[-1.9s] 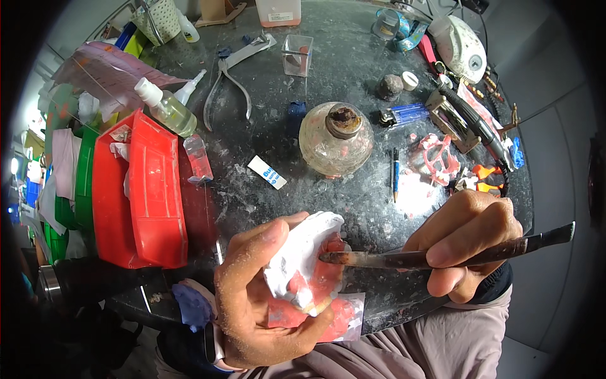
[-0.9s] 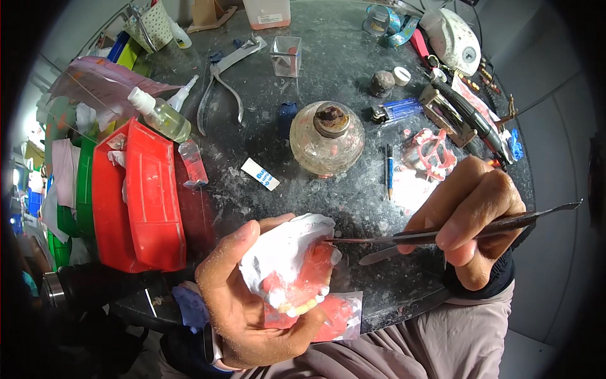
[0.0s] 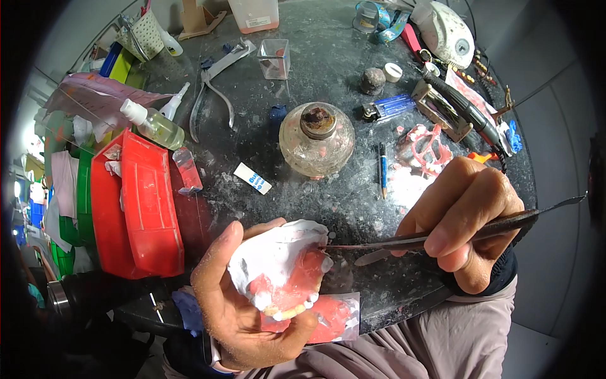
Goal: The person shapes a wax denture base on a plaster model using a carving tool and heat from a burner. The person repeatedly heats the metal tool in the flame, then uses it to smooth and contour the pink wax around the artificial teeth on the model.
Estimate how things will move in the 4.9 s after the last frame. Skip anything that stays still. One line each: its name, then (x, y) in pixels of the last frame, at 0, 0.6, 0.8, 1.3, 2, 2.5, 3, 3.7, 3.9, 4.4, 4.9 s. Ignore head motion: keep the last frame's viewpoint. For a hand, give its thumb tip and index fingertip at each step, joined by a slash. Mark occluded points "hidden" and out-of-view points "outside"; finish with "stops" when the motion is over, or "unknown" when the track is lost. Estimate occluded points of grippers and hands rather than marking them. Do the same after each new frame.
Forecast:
white plaster dental model with pink wax: (282, 268) (286, 269) (288, 270) (290, 268) (288, 270) (285, 271) (284, 273) (284, 274) (282, 267) (277, 258) (269, 253)
metal wax knife with brown handle: (454, 238) (452, 241) (446, 241) (439, 256) (433, 265) (428, 260) (427, 265) (457, 213) (461, 138) (422, 120) (421, 123)
left hand: (318, 303)/(227, 224) (316, 303)/(234, 220) (314, 304)/(237, 220) (320, 305)/(250, 222) (333, 310)/(241, 229) (336, 320)/(221, 222) (329, 311)/(220, 232) (337, 319)/(217, 239) (325, 316)/(220, 226) (305, 295)/(221, 222) (286, 288)/(200, 204)
right hand: (439, 289)/(436, 243) (441, 295)/(440, 243) (439, 294)/(437, 240) (407, 307)/(420, 254) (418, 302)/(425, 258) (416, 295)/(431, 249) (415, 306)/(434, 256) (500, 228)/(490, 178) (498, 134)/(478, 118) (434, 117)/(425, 114) (431, 123)/(421, 114)

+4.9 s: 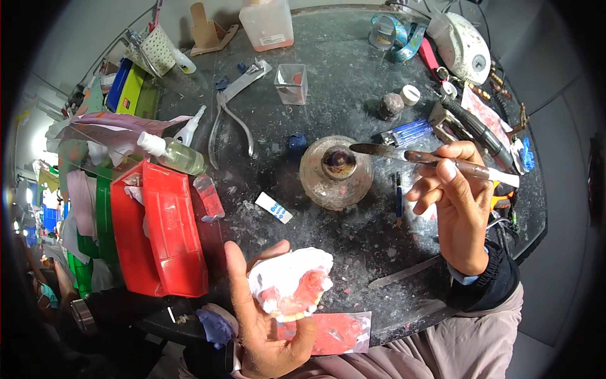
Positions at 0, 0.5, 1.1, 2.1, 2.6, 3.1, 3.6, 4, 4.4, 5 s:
white plaster dental model with pink wax: (292, 282) (298, 282) (294, 295) (294, 297) (300, 295) (302, 296) stops
metal wax knife with brown handle: (437, 160) (437, 185) (417, 292) (405, 307) (404, 312) (404, 324) (403, 323) (405, 321) (408, 319) (408, 336)
left hand: (306, 309)/(229, 242) (319, 305)/(242, 243) (334, 321)/(234, 262) (336, 322)/(248, 277) (333, 312)/(248, 285) (333, 306)/(263, 303) (337, 310)/(259, 307) (334, 309)/(262, 302) (322, 305)/(255, 306) (332, 307)/(260, 310)
right hand: (446, 163)/(437, 150) (450, 188)/(446, 172) (408, 313)/(425, 285) (405, 329)/(418, 300) (396, 330)/(405, 310) (388, 345)/(394, 324) (389, 347)/(399, 328) (388, 347)/(398, 326) (393, 349)/(402, 323) (399, 355)/(385, 356)

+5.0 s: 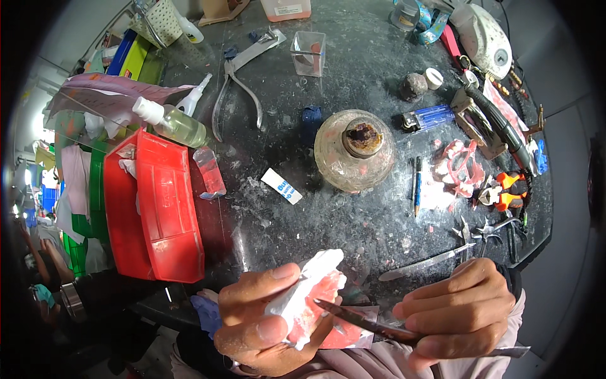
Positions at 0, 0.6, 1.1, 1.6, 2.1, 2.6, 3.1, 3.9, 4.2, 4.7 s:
white plaster dental model with pink wax: (309, 298) (296, 299) (293, 298) (291, 295) (299, 297) (296, 299) (303, 299) (306, 299) (306, 293) (301, 300)
metal wax knife with brown handle: (422, 340) (437, 305) (474, 232) (464, 161) (465, 175) (435, 309) (434, 301) (429, 311) (435, 301) (454, 283)
left hand: (339, 303)/(262, 314) (348, 324)/(226, 276) (348, 317)/(246, 268) (343, 309)/(237, 279) (351, 323)/(236, 263) (348, 318)/(241, 268) (352, 331)/(236, 264) (354, 331)/(254, 273) (352, 317)/(261, 281) (344, 319)/(233, 283)
right hand: (409, 359)/(398, 363) (428, 329)/(441, 303) (497, 253)/(499, 215) (474, 166)/(467, 149) (480, 181)/(474, 166) (423, 324)/(442, 300) (433, 317)/(442, 293) (424, 329)/(440, 302) (429, 325)/(443, 298) (457, 298)/(475, 265)

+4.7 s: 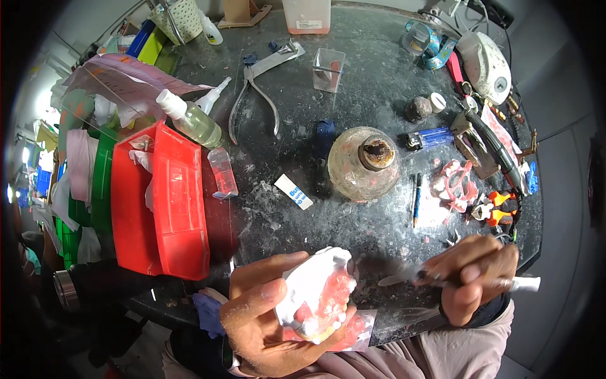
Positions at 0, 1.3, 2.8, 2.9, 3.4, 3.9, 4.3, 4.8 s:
white plaster dental model with pink wax: (316, 295) (314, 286) (287, 274) (293, 280) (312, 289) (331, 311) (337, 300) (333, 295)
metal wax knife with brown handle: (453, 281) (463, 189) (457, 171) (455, 169) stops
left hand: (350, 317)/(260, 274) (344, 312)/(260, 255) (335, 296)/(254, 234) (337, 300)/(268, 238) (340, 312)/(296, 245) (351, 327)/(315, 284) (355, 343)/(309, 251) (354, 345)/(304, 240)
right hand: (455, 294)/(470, 265) (469, 200)/(465, 176) (464, 176)/(450, 158) (461, 174)/(448, 157) (459, 173)/(446, 155) (463, 170)/(451, 151) stops

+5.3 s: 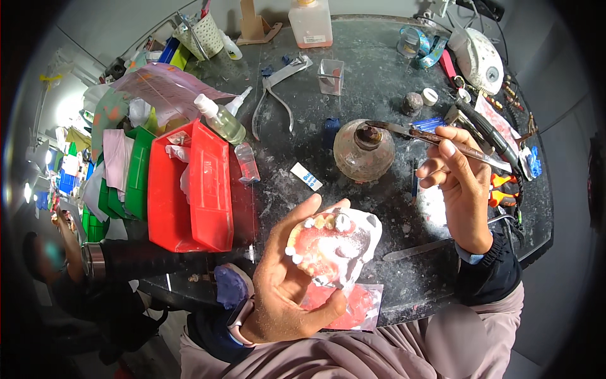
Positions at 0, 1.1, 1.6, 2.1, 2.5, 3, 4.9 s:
white plaster dental model with pink wax: (334, 248) (341, 256) (344, 265) (344, 270) (345, 268) (349, 265) (336, 250)
left hand: (356, 300)/(307, 197) (357, 303)/(319, 200) (346, 313)/(325, 209) (348, 320)/(329, 207) (352, 314)/(328, 204) (360, 311)/(323, 200) (351, 289)/(322, 206)

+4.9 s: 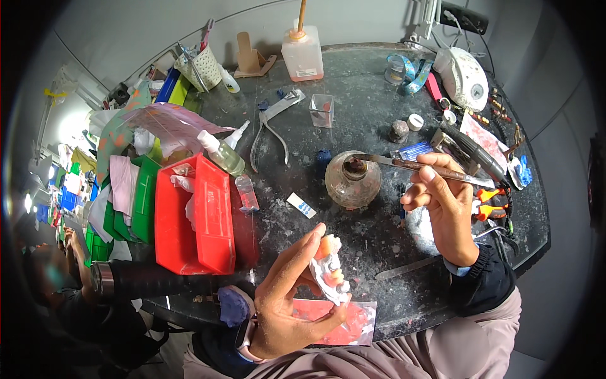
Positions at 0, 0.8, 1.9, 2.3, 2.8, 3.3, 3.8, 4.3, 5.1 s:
white plaster dental model with pink wax: (329, 269) (327, 272) (337, 287) (330, 277) (336, 275) (335, 275) (321, 267) (336, 276) (345, 275)
left hand: (345, 304)/(315, 232) (336, 307)/(313, 232) (322, 317)/(336, 248) (336, 316)/(320, 235) (337, 314)/(322, 235) (339, 314)/(322, 236) (327, 300)/(311, 233) (364, 313)/(331, 242) (383, 299)/(345, 250)

